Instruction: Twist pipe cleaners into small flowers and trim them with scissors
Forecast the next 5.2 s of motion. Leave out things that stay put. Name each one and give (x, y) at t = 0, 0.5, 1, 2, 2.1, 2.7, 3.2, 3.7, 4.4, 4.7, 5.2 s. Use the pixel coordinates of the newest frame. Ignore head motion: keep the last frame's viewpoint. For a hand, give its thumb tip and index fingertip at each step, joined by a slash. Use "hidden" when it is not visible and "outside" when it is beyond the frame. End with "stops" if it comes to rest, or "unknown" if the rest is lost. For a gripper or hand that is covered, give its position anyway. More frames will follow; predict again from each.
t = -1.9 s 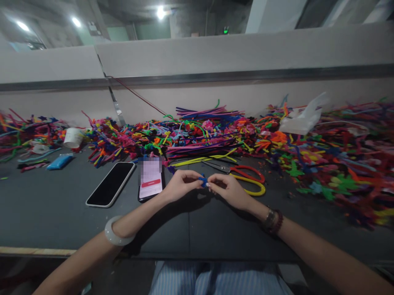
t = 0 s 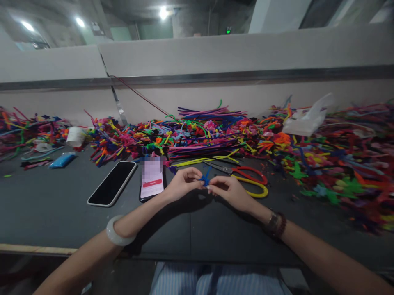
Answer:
blue pipe cleaner flower: (206, 180) (206, 181) (206, 179) (205, 180) (200, 175) (195, 168) (193, 165) (190, 162) (192, 162) (192, 165) (191, 169)
left hand: (206, 185)/(205, 178) (206, 185)/(207, 183) (207, 185)/(205, 179) (205, 182)/(205, 179) (203, 179)/(202, 175) (197, 172)/(194, 169) (193, 167)/(192, 164) (189, 165)/(188, 162) (191, 165)/(189, 163) (192, 163)/(190, 163) (191, 166)/(190, 163)
right hand: (209, 187)/(208, 189) (209, 187)/(208, 190) (210, 185)/(208, 188) (214, 181)/(210, 182) (226, 177)/(220, 172) (241, 178)/(243, 171) (237, 177)/(239, 167) (234, 188)/(237, 175) (234, 186)/(238, 173) (235, 183)/(241, 171) (241, 181)/(246, 169)

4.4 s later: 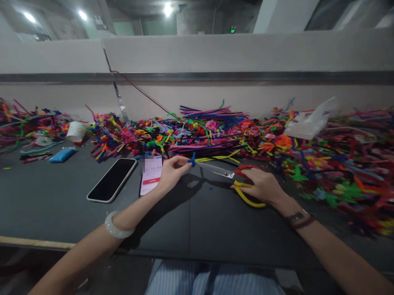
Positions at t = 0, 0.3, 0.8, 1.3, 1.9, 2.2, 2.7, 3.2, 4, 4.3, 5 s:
blue pipe cleaner flower: (193, 161) (193, 164) (192, 168) (192, 171) (192, 172) (192, 172) (192, 173) (192, 174) (200, 169) (204, 172) (205, 179)
left hand: (192, 164)/(190, 162) (193, 163)/(191, 163) (192, 166)/(192, 162) (192, 167)/(192, 164) (192, 167)/(192, 165) (192, 167)/(192, 166) (192, 169)/(193, 167) (192, 169)/(194, 167) (198, 169)/(197, 165) (202, 173)/(199, 172) (205, 179)/(205, 179)
right hand: (234, 187)/(238, 174) (235, 184)/(242, 172) (241, 182)/(247, 170) (240, 180)/(245, 167) (241, 182)/(244, 170) (242, 182)/(244, 170) (243, 182)/(244, 171) (244, 183)/(245, 172) (243, 171)/(244, 168) (220, 176)/(219, 177) (209, 180)/(207, 184)

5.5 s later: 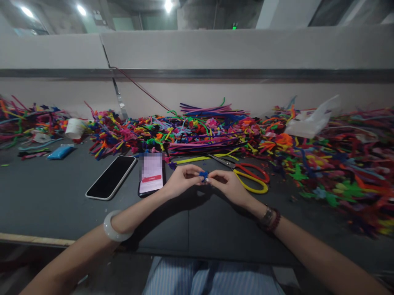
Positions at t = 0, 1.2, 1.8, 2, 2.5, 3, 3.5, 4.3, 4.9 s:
blue pipe cleaner flower: (204, 176) (204, 175) (206, 179) (204, 176) (199, 169) (195, 165) (193, 162) stops
scissors with red and yellow handles: (240, 171) (240, 171) (240, 171) (240, 171) (238, 170) (248, 165) (242, 172) (239, 175) (242, 170)
left hand: (206, 179)/(205, 174) (206, 179)/(205, 173) (205, 180)/(206, 179) (205, 177)/(205, 175) (199, 169)/(199, 167) (196, 168)/(195, 165) (193, 165)/(194, 161) stops
right hand: (207, 180)/(206, 183) (208, 179)/(208, 181) (208, 180)/(208, 183) (214, 175)/(212, 176) (245, 178)/(242, 170) (245, 168)/(247, 170) (239, 180)/(241, 168) (237, 185)/(239, 172) (241, 176)/(245, 168)

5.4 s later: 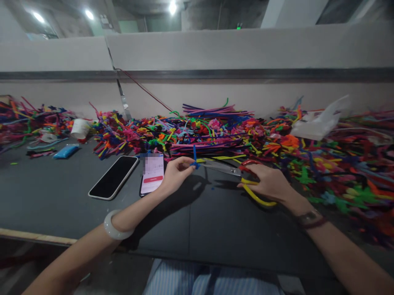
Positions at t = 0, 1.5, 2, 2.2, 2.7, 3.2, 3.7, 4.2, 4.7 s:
blue pipe cleaner flower: (196, 164) (196, 164) (196, 164) (196, 164) (198, 167) (196, 176) (195, 177) (195, 178) (199, 176)
left hand: (196, 167)/(195, 163) (195, 168)/(194, 162) (196, 168)/(194, 162) (195, 168)/(194, 163) (196, 166)/(196, 162) (194, 172)/(196, 172) (194, 173)/(194, 174) (194, 173)/(194, 174) (197, 173)/(200, 170)

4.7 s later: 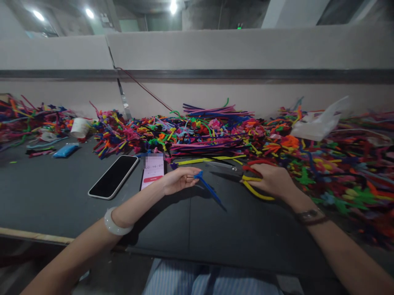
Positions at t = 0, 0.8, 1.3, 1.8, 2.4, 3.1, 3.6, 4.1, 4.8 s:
scissors with red and yellow handles: (244, 174) (260, 175) stops
left hand: (197, 173)/(200, 170) (199, 175)/(202, 172) (199, 175)/(202, 172) (199, 175)/(203, 172) (203, 180)/(207, 174) (172, 146)/(176, 144) (201, 150)/(204, 149) (205, 136)/(207, 138) (205, 145)/(208, 144)

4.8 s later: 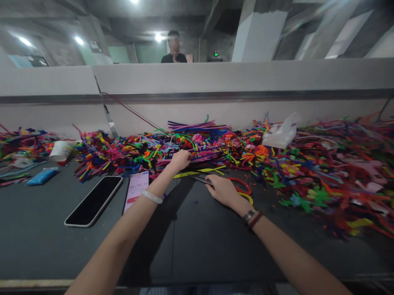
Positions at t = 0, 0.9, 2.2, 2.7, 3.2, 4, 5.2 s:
long dark purple pipe cleaner: hidden (196, 126) (214, 228) (210, 230) (208, 231) (208, 232) (197, 232)
left hand: (188, 159)/(192, 158) (184, 139)/(186, 138) (210, 203)/(210, 207) (211, 213)/(208, 217) (211, 215)/(207, 217) (210, 212)/(205, 215) (208, 200)/(209, 205)
right hand: (208, 185)/(206, 181) (208, 185)/(205, 179) (203, 190)/(204, 192) (219, 164)/(221, 172) (215, 168)/(220, 174) (216, 167)/(220, 173) (218, 164)/(217, 174)

